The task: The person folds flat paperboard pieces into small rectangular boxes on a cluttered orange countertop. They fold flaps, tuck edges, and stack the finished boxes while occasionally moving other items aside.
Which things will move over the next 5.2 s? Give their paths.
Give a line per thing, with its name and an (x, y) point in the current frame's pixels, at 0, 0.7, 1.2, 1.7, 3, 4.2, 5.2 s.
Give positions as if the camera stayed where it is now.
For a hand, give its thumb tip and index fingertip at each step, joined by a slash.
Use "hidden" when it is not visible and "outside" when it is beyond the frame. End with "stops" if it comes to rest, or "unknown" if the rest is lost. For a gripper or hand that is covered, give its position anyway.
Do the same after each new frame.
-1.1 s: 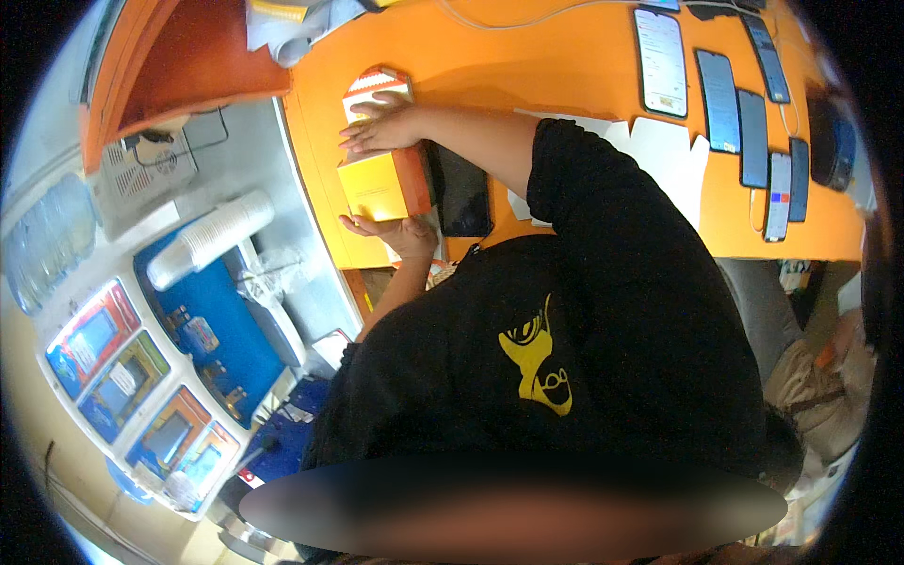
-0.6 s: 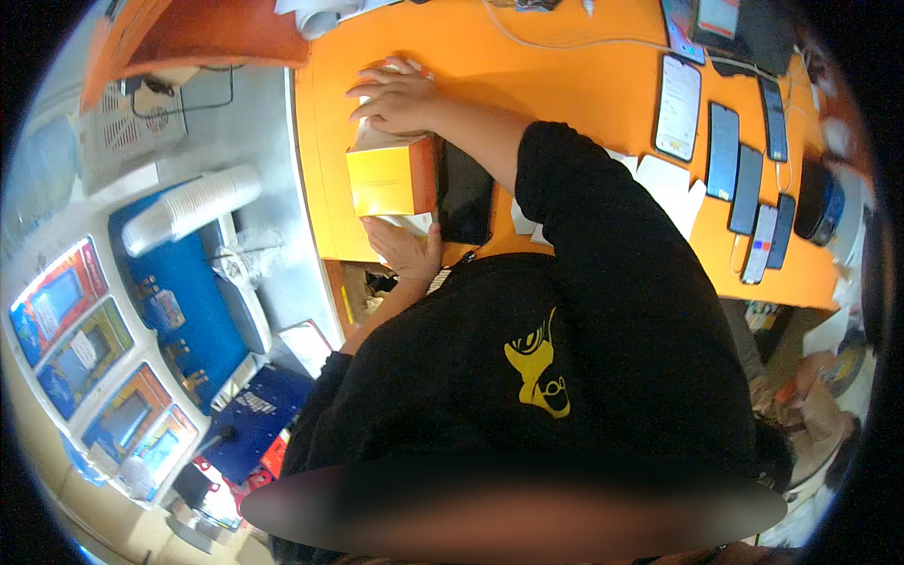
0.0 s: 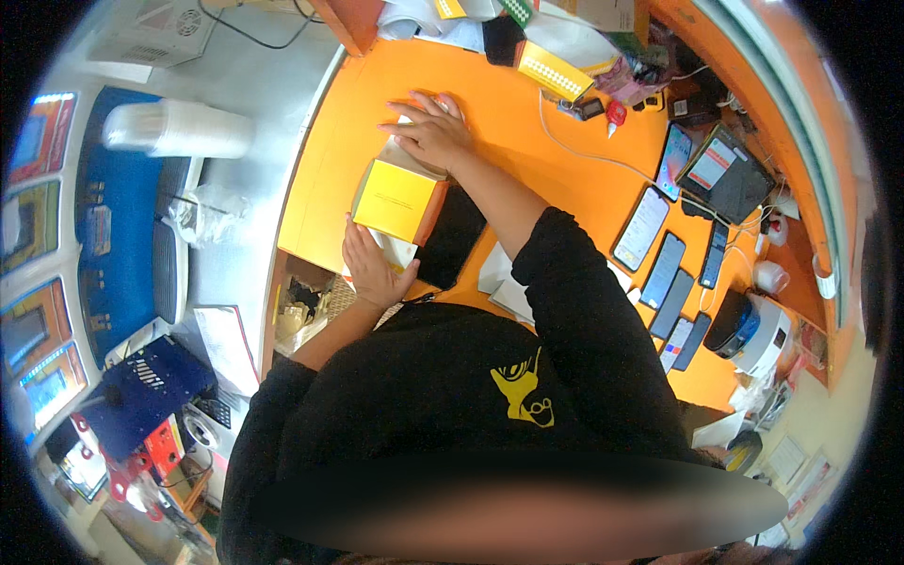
yellow and white paperboard box: (400, 201) (413, 185) (407, 186) (377, 298) hidden hidden hidden
yellow and white paperboard box: (449, 8) outside (350, 32) (370, 203) (421, 167) (381, 315) hidden
yellow and white paperboard box: hidden hidden hidden hidden hidden (410, 152) (407, 172)
left hand: (414, 260)/(359, 223) (433, 234)/(417, 206) (414, 222)/(392, 184) (328, 280)/(334, 272) (428, 243)/(358, 195) (330, 227)/(390, 169) (385, 178)/(357, 169)
right hand: (398, 141)/(383, 129) (438, 23)/(440, 11) (409, 37)/(395, 8) (416, 127)/(417, 119) (363, 204)/(361, 191) (464, 229)/(455, 182) (431, 119)/(446, 104)

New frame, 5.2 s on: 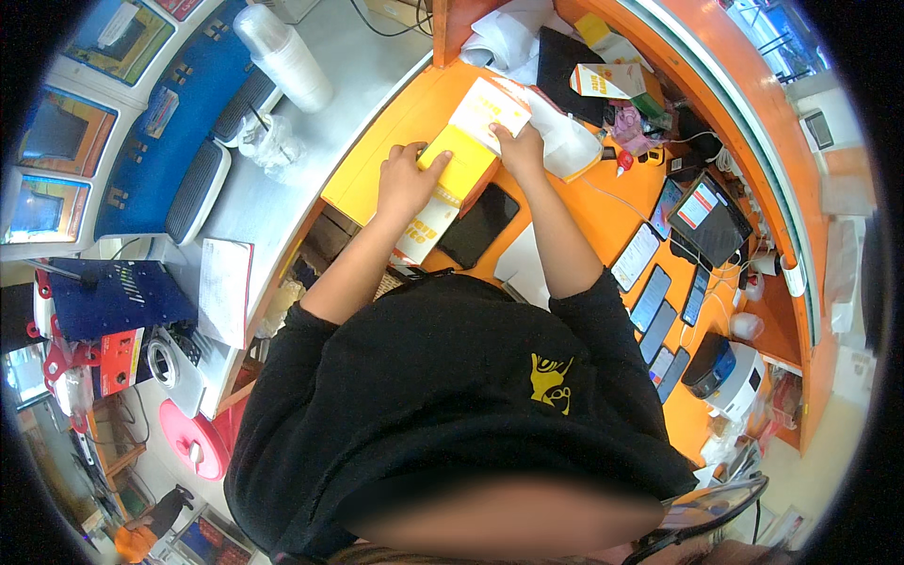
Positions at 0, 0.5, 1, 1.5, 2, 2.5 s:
yellow and white paperboard box: (459, 161) (455, 166) (452, 175) (452, 172) (455, 179) (459, 170)
left hand: (447, 154)/(420, 147) (444, 153)/(417, 151) (435, 167)/(418, 152) (457, 199)/(435, 164) (455, 211)/(439, 179) (445, 181)/(437, 161)
right hand: (489, 125)/(500, 120) (479, 134)/(499, 117) (489, 144)/(523, 125) (454, 135)/(443, 134) (461, 129)/(449, 133) (568, 181)/(567, 162)

